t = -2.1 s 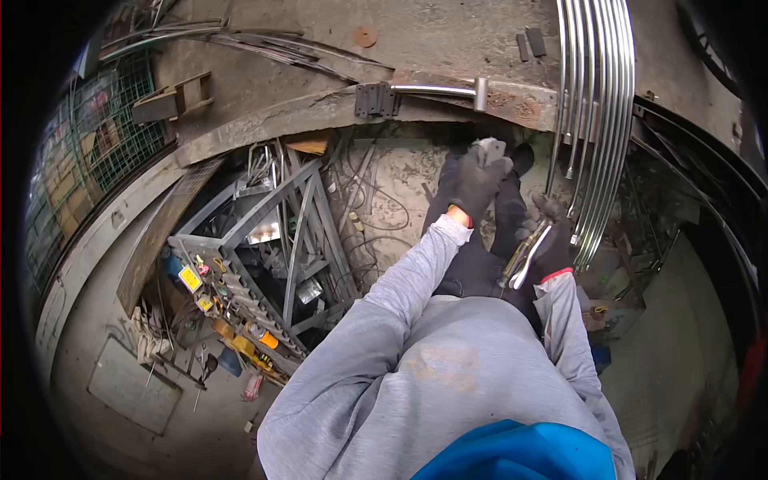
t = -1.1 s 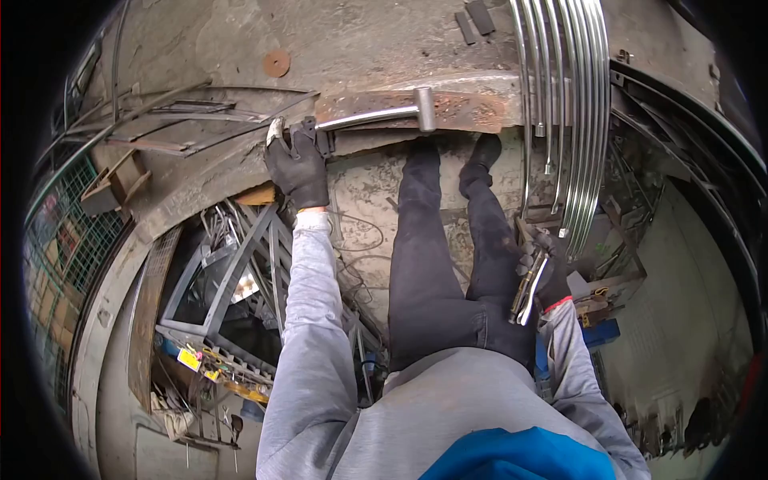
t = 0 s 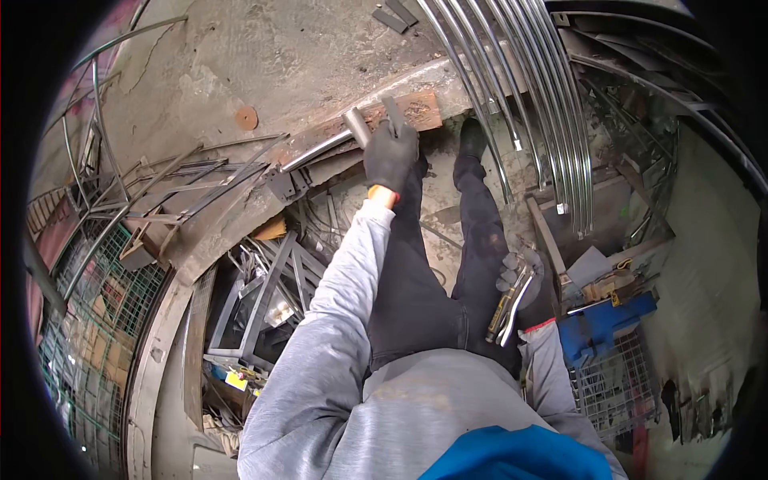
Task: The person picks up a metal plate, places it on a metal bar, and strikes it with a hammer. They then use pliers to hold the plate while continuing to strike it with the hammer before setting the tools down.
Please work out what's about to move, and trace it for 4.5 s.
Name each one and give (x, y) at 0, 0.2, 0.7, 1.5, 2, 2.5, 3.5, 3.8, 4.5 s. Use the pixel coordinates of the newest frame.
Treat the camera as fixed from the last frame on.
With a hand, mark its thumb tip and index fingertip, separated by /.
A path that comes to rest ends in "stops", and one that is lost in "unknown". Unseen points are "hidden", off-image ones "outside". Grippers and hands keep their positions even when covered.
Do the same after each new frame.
locking pliers: (510, 302) (523, 306) (547, 324) (501, 416) (485, 337) (479, 353) (508, 286) (514, 291) (529, 285)
flat metal plate with holes: (392, 114) (402, 119) (464, 225) (434, 399) (422, 337) (380, 306) (341, 304) (344, 300) (384, 259)
left hand: (406, 126)/(397, 137) (423, 133)/(412, 138) (467, 258)/(470, 233) (441, 423)/(454, 383) (448, 370)/(439, 329) (411, 325)/(423, 312) (341, 322)/(360, 294) (364, 324)/(368, 290) (400, 290)/(407, 251)
right hand: (529, 251)/(513, 236) (544, 252)/(525, 237) (587, 269)/(555, 245) (472, 427)/(483, 407) (458, 344)/(473, 310) (460, 376)/(462, 314) (514, 273)/(505, 260) (519, 281)/(507, 261) (541, 277)/(524, 263)

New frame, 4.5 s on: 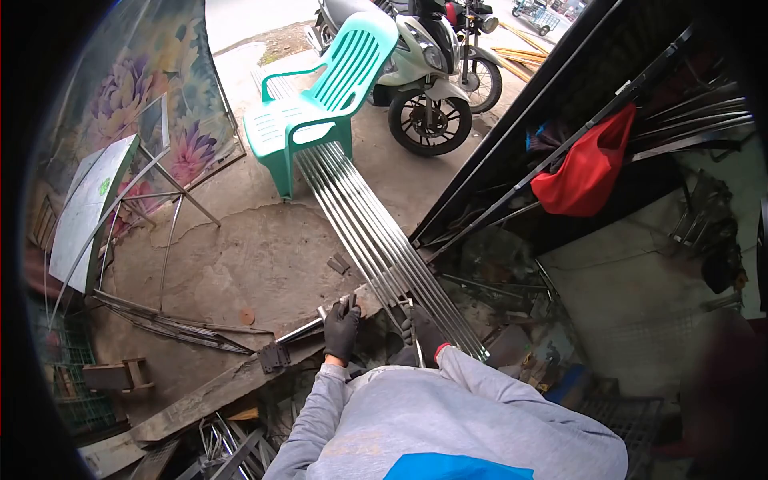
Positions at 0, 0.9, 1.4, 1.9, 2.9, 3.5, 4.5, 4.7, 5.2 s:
locking pliers: (410, 322) (378, 315) (362, 303) (359, 303) stops
steel hammer: (305, 328) (305, 328) (305, 328) (305, 328) (305, 328) (305, 328) (346, 308) (343, 308) (340, 303)
left hand: (356, 310)/(357, 303) (347, 315)/(339, 308) (349, 311)/(339, 303) (349, 311)/(341, 306) (348, 310)/(340, 304) (348, 314)/(341, 308) stops
right hand: (409, 310)/(405, 315) (375, 320)/(377, 311) (359, 309)/(363, 296) (356, 310)/(360, 296) (352, 312)/(356, 299) stops

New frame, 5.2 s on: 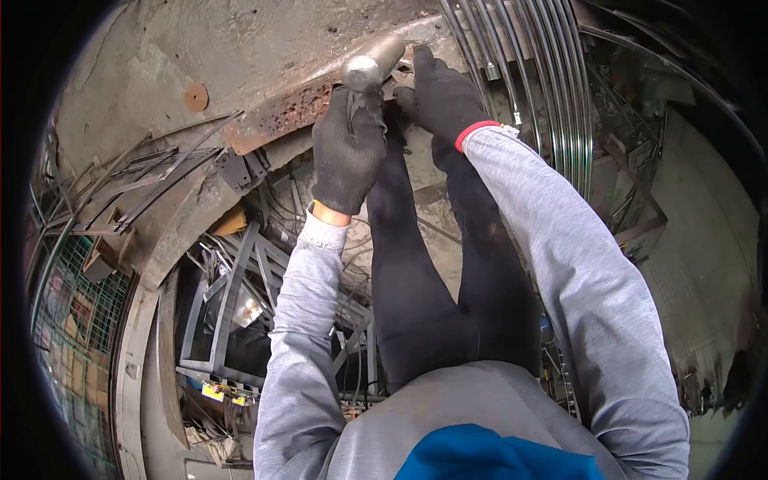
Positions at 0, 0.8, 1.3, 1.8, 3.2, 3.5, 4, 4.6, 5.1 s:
locking pliers: (404, 70) (402, 72) (432, 66) (443, 65) (420, 65) (422, 66) (428, 67) (421, 63) (490, 109)
steel hammer: (362, 82) (305, 106) (289, 124) (289, 124) (307, 106) (310, 104) (392, 92) (374, 91) (310, 105)
flat metal plate with holes: hidden (370, 81) (398, 67) (405, 64) (383, 64) (383, 63) (377, 64) (369, 64) (427, 30)
left hand: (375, 105)/(370, 101) (315, 107)/(290, 95) (387, 82)/(375, 63) (392, 65)/(386, 50) (313, 126)/(288, 108) (309, 123)/(294, 122) (394, 107)/(381, 109) (381, 106)/(369, 113) (318, 114)/(294, 103)
right hand: (398, 96)/(424, 56) (396, 91)/(422, 51) (421, 79)/(423, 46) (437, 80)/(435, 36) (436, 73)/(422, 38) (435, 71)/(428, 35) (436, 74)/(429, 40) (436, 69)/(424, 33) (486, 53)/(425, 67)

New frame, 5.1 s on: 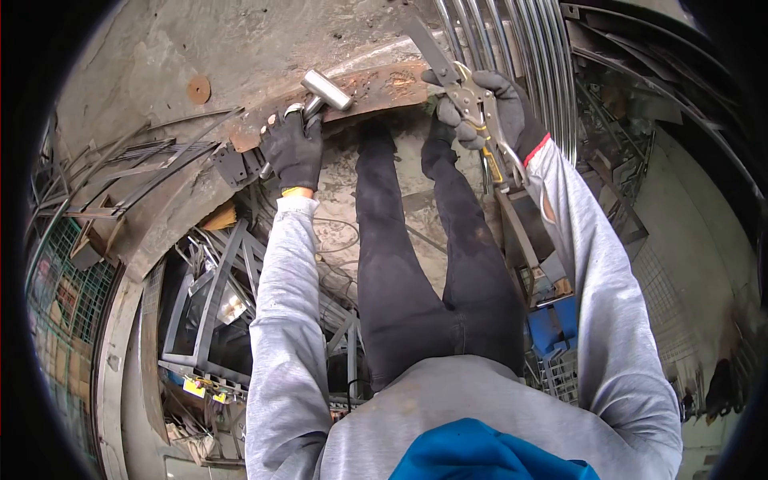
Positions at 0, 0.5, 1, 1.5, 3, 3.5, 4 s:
locking pliers: (479, 122) (510, 276) (557, 388) (573, 378) (563, 358) (554, 385) (542, 355)
steel hammer: (312, 107) (294, 127) stops
flat metal plate with holes: (428, 47) (494, 120) (657, 347) (678, 347) hidden (539, 351) (520, 342)
left hand: (318, 117)/(297, 104) (487, 226)/(473, 179) (590, 476)/(600, 434) (574, 456)/(557, 415) outside (487, 378)/(507, 343) (512, 373)/(506, 324)
right hand: (480, 71)/(423, 80) (528, 214)/(462, 188) (598, 389)/(594, 349) (644, 367)/(620, 352) (628, 344)/(621, 311) (586, 391)/(576, 352) (551, 343)/(551, 309)

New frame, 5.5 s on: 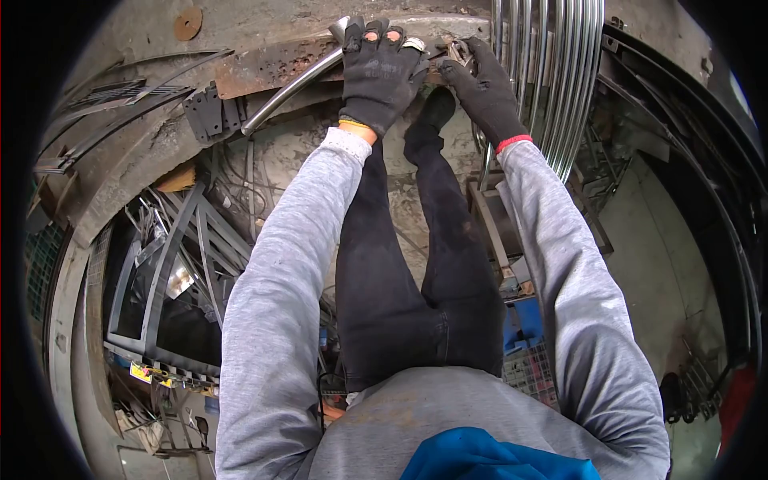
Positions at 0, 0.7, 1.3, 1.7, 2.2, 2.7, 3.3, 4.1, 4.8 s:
locking pliers: (457, 54) (455, 56) (445, 54) (443, 54) (444, 54) (444, 55) (444, 55) (488, 59) (459, 58)
steel hammer: (305, 78) (305, 78) (332, 59) (361, 34) (419, 59) (422, 67) (321, 62) (292, 70) (292, 70)
flat metal plate with holes: (431, 56) (429, 59) (412, 59) (413, 59) (419, 63) (415, 62) (411, 61) (436, 54) (433, 53)
left hand: (426, 63)/(414, 47) (426, 62)/(416, 46) (335, 76)/(311, 52) (366, 58)/(359, 68) (420, 84)/(399, 78) (428, 87)/(417, 77) (317, 73)/(308, 52) (413, 61)/(418, 43) (417, 52)/(420, 46)
right hand: (442, 64)/(464, 43) (438, 68)/(462, 44) (434, 65)/(469, 40) (432, 63)/(470, 44) (432, 69)/(467, 50) (433, 67)/(469, 47) (432, 66)/(464, 41) (476, 66)/(482, 38) (456, 74)/(454, 37)

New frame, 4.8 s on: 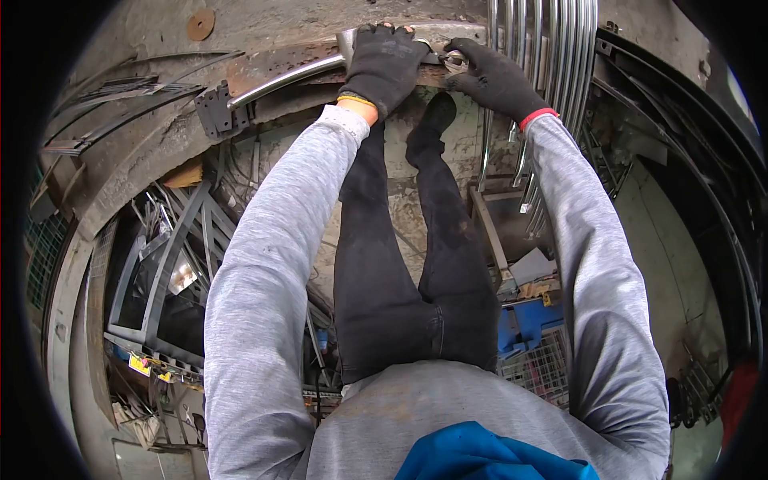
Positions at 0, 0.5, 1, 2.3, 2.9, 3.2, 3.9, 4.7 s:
locking pliers: (455, 62) (448, 60) (448, 62) (446, 63) (531, 169) (545, 284) (575, 331) (558, 288)
steel hammer: (300, 72) (300, 72) (328, 69) (404, 69) (340, 66) (312, 79) stops
flat metal plate with holes: (431, 58) (429, 57) (414, 56) (398, 55) (526, 70) (565, 162) (656, 283) (192, 154)
left hand: (416, 56)/(419, 51) (415, 63)/(414, 50) (324, 82)/(311, 58) (405, 88)/(387, 83) (344, 72)/(326, 36) (545, 249)/(530, 199) (647, 386)/(650, 317) (211, 164)/(199, 160)
right hand: (452, 77)/(450, 43) (449, 70)/(450, 34) (453, 72)/(458, 38) (447, 74)/(460, 37) (545, 110)/(493, 98) (579, 216)/(516, 210) (647, 303)/(608, 298) (621, 262)/(594, 262)

